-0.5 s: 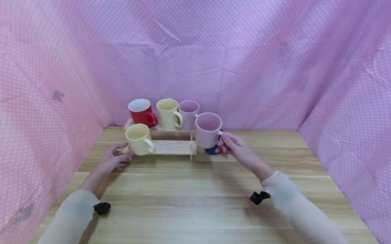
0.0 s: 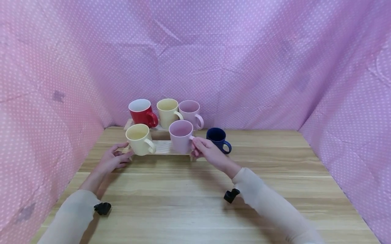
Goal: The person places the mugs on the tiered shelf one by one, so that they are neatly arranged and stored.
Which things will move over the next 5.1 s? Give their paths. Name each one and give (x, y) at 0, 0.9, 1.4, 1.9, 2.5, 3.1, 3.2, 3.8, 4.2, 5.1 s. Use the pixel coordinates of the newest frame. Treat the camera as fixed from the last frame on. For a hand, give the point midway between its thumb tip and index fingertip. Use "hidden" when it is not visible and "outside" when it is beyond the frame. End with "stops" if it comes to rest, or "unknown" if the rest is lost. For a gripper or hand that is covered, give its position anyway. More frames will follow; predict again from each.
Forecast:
pink mug: (181, 136) (167, 139) stops
dark blue mug: (216, 139) (216, 139) (216, 139) (216, 139) (216, 139) (216, 141) (217, 141) (217, 144) (215, 143) (203, 144)
right hand: (191, 145) (174, 148) (174, 148) (183, 142) (229, 136) (225, 144) (225, 144) (222, 151) (221, 150) (212, 152)

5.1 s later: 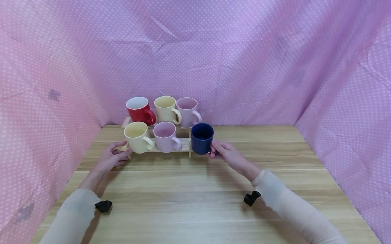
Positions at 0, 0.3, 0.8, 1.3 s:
dark blue mug: (202, 138) (192, 140) (187, 136) (186, 136)
right hand: (211, 148) (201, 149) (195, 144) (194, 143)

